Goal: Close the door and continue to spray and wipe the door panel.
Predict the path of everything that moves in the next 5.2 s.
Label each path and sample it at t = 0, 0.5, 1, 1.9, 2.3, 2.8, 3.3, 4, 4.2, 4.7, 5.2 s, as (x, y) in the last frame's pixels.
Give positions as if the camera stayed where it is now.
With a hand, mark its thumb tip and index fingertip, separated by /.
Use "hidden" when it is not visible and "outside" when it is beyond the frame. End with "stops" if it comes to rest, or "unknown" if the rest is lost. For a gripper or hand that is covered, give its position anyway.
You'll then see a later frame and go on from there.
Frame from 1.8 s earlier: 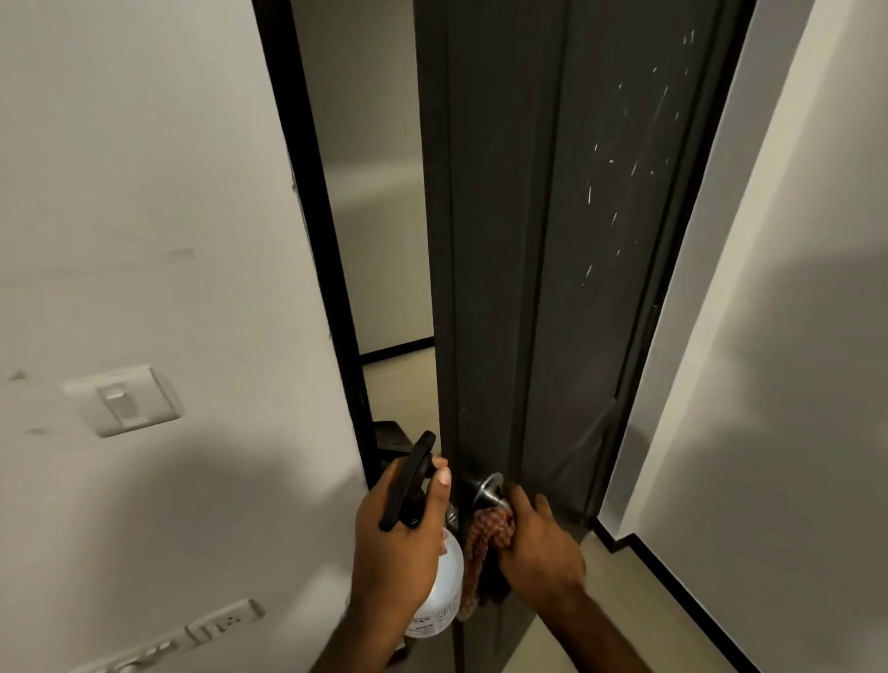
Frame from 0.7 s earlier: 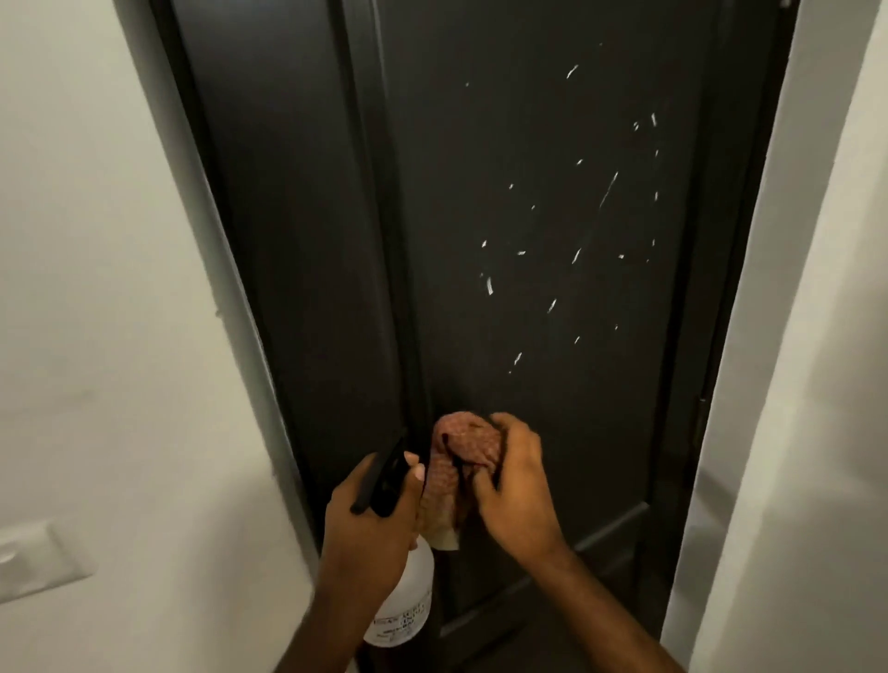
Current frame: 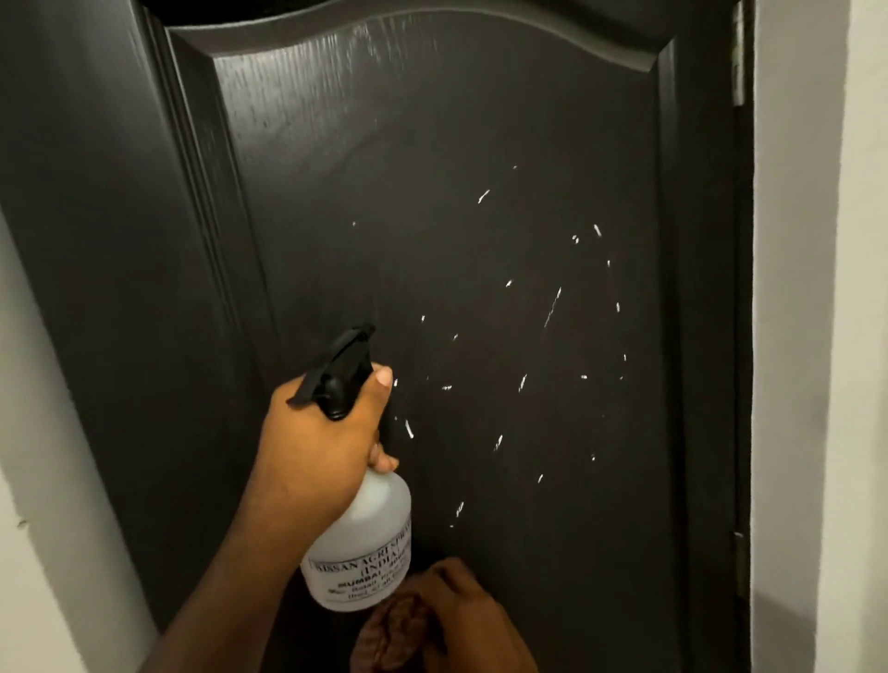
white spray bottle with black trigger: (358, 506) (425, 353) (477, 342) (413, 372) (377, 378) (339, 405) (327, 400) (300, 433) (306, 448) (346, 442) (461, 409)
red checked cloth: (393, 631) (569, 345) (602, 248) (471, 332) (471, 235) (430, 336) (395, 389) (368, 321) (374, 477) (495, 269) (488, 460)
left hand: (380, 371)/(385, 389) (494, 246)/(478, 257) (516, 230)/(504, 247) (439, 251)/(439, 283) (399, 259)/(398, 277) (357, 281)/(357, 299) (344, 273)/(342, 316) (317, 296)/(312, 327) (327, 314)/(324, 342) (381, 312)/(377, 334) (495, 308)/(489, 335)
right hand: (411, 646)/(395, 588) (581, 305)/(608, 297) (603, 185)/(623, 152) (457, 301)/(446, 270) (493, 166)/(493, 135) (418, 289)/(408, 272) (371, 369)/(360, 338) (356, 267)/(353, 244) (370, 450)/(368, 446) (523, 206)/(522, 182) (490, 451)/(475, 436)

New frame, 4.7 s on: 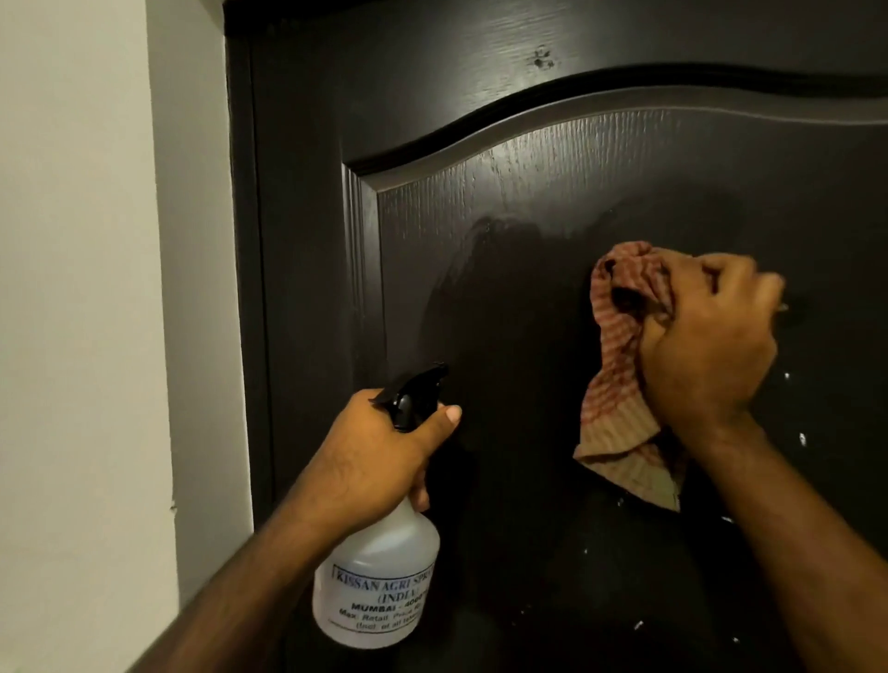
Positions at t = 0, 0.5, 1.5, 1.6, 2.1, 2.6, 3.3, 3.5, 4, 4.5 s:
white spray bottle with black trigger: (383, 544) (536, 541) (650, 561) (648, 576) (701, 640) outside outside outside outside outside
red checked cloth: (624, 368) (584, 612) (700, 591) (751, 556) (748, 622) (763, 644) outside (631, 630) outside (662, 583)
left hand: (455, 406)/(449, 428) (606, 421)/(595, 453) (712, 431)/(706, 452) (710, 450)/(703, 477) (765, 503)/(756, 517) (740, 602)/(733, 616) (548, 620)/(543, 642) (518, 628)/(511, 656) (485, 594)/(482, 614) (490, 611)/(482, 645)
right hand: (672, 296)/(674, 267) (588, 600)/(574, 571) (690, 585)/(684, 547) (772, 515)/(767, 473) (725, 631)/(752, 586) (802, 608)/(802, 567) outside (678, 608)/(683, 566) outside (722, 566)/(727, 517)

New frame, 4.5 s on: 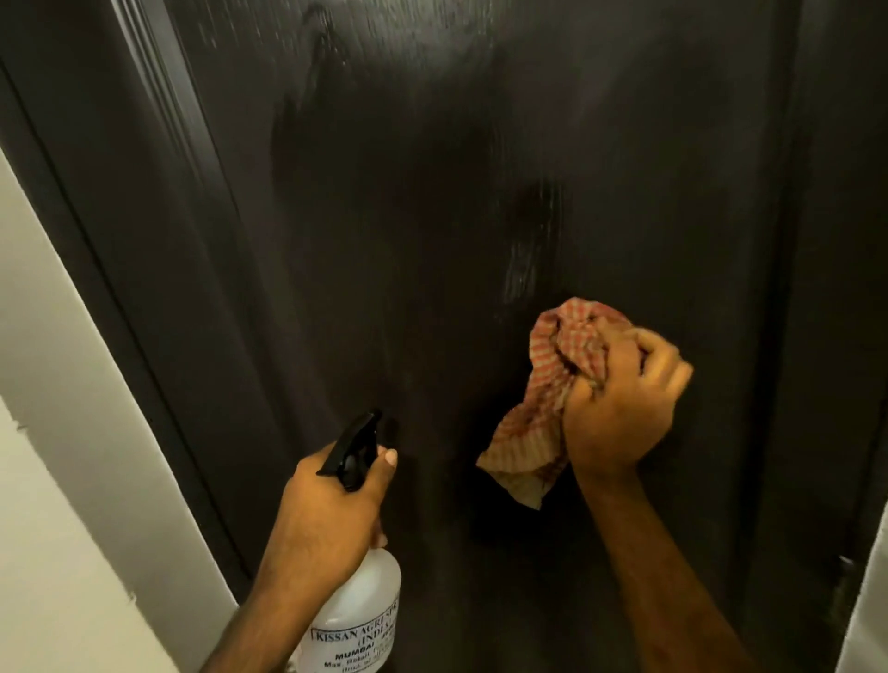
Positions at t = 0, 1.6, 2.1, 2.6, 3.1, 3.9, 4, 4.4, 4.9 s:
white spray bottle with black trigger: (355, 586) (444, 517) (472, 532) (412, 563) (241, 615) outside outside (147, 623) (184, 586)
red checked cloth: (551, 395) (524, 308) (547, 557) (557, 513) (381, 320) (232, 525) (250, 556) (340, 583) (285, 616)
left hand: (392, 449)/(387, 477) (485, 400)/(472, 434) (506, 448)/(495, 460) (443, 463)/(436, 460) (263, 490)/(258, 502) (151, 576)/(156, 565) (148, 585)/(143, 579) (203, 590)/(183, 589) (248, 541)/(221, 549)
right hand: (600, 370)/(605, 328) (570, 261)/(559, 227) (551, 557)/(556, 544) (571, 479)/(582, 469) (401, 267)/(390, 225) (253, 540)/(243, 520) (267, 589)/(252, 548) (284, 621)/(287, 600) (265, 628)/(251, 606)

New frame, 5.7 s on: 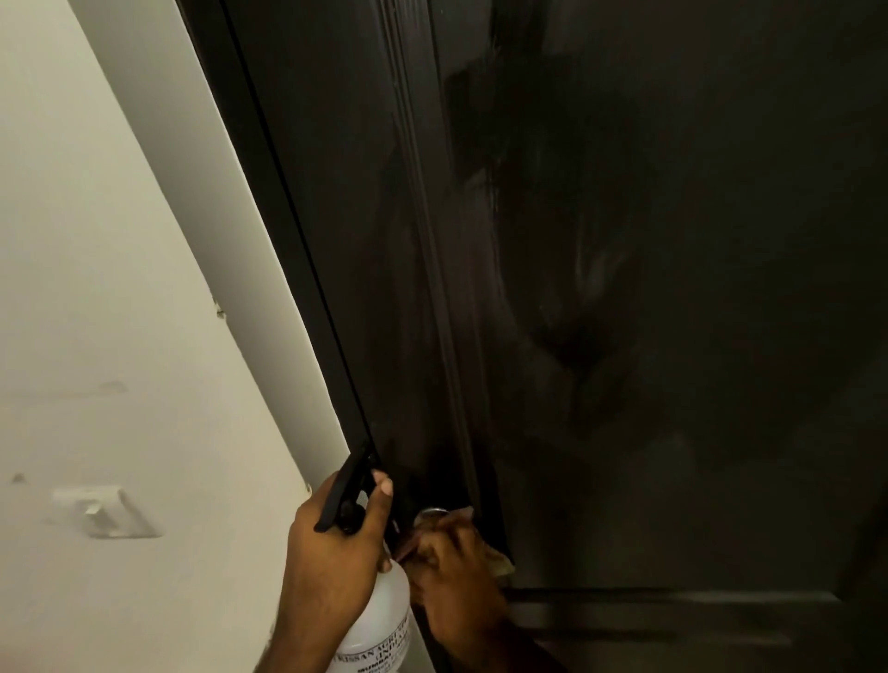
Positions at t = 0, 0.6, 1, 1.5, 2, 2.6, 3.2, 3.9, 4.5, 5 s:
white spray bottle with black trigger: (377, 594) (356, 617) (354, 628) (360, 649) (380, 650) (418, 641) (427, 641) (442, 650) (449, 663) outside
red checked cloth: (441, 530) (414, 575) (423, 594) (422, 536) (430, 545) (487, 366) (501, 516) (698, 450) (496, 528) (437, 620)
left hand: (381, 474)/(378, 469) (362, 493)/(367, 488) (355, 501)/(358, 502) (364, 517)/(367, 517) (393, 518)/(391, 526) (432, 523)/(434, 521) (436, 533)/(438, 521) (456, 539)/(454, 531) (464, 550)/(449, 525) (416, 608)/(406, 607)
right hand: (407, 572)/(403, 552) (446, 538)/(415, 540) (444, 534)/(442, 533) (414, 551)/(421, 538) (430, 572)/(418, 541) (513, 377)/(506, 361) (505, 532)/(502, 520) (720, 455)/(742, 435) (508, 524)/(508, 513) (445, 544)/(425, 546)

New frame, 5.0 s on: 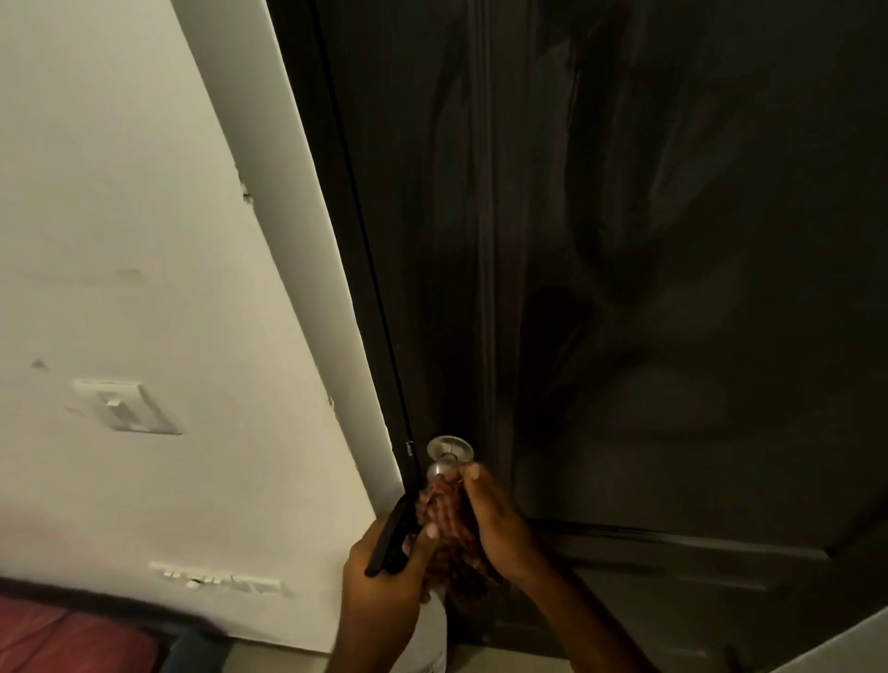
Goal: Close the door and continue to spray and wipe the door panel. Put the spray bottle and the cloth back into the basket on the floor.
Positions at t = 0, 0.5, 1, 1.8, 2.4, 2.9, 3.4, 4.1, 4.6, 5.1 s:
white spray bottle with black trigger: (419, 611) (389, 646) (377, 654) outside outside outside outside outside outside outside
red checked cloth: (451, 534) (423, 564) (413, 566) (406, 583) (437, 654) outside outside outside outside outside
left hand: (432, 522)/(421, 520) (399, 567)/(390, 576) (391, 561)/(371, 553) (379, 565)/(374, 569) (339, 647)/(342, 670) outside outside outside outside outside
right hand: (464, 466)/(442, 467) (431, 487)/(432, 450) (437, 482)/(436, 455) (414, 537)/(397, 559) (435, 634)/(439, 623) outside outside outside outside outside

